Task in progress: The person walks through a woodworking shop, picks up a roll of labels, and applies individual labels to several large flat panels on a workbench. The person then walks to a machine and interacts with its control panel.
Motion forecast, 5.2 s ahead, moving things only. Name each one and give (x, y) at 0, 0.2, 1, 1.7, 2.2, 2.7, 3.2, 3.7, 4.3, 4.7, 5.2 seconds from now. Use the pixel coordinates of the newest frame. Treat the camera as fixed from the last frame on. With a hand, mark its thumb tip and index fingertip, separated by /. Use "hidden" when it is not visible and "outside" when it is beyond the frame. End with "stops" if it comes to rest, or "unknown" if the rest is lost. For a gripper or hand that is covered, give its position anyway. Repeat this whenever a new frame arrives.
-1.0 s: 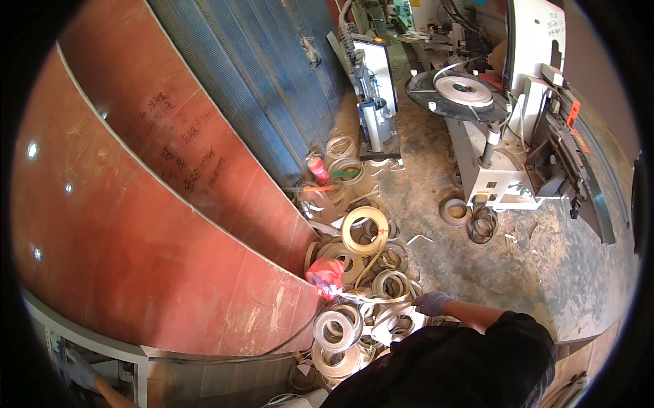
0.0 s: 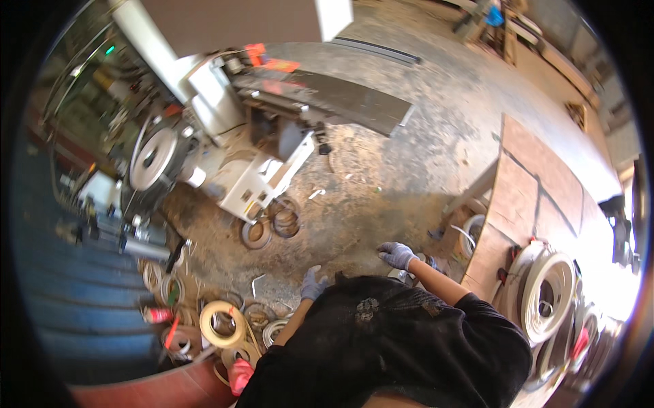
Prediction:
white touchscreen control panel box: (243, 22) (243, 22) (243, 22) (243, 22) (243, 22) outside outside (200, 8) (197, 4) (237, 24) (237, 24)
left hand: (326, 277)/(319, 266) (343, 244)/(339, 234) (367, 95)/(356, 87) (362, 152)/(345, 165) (352, 79)/(323, 82) (323, 9)/outside (317, 12)/outside (292, 21)/(241, 6) (264, 36)/(198, 43) (403, 4)/outside (464, 19)/outside
right hand: (380, 256)/(378, 250) (394, 239)/(392, 236) (416, 95)/(411, 92) outside outside outside outside outside outside outside outside

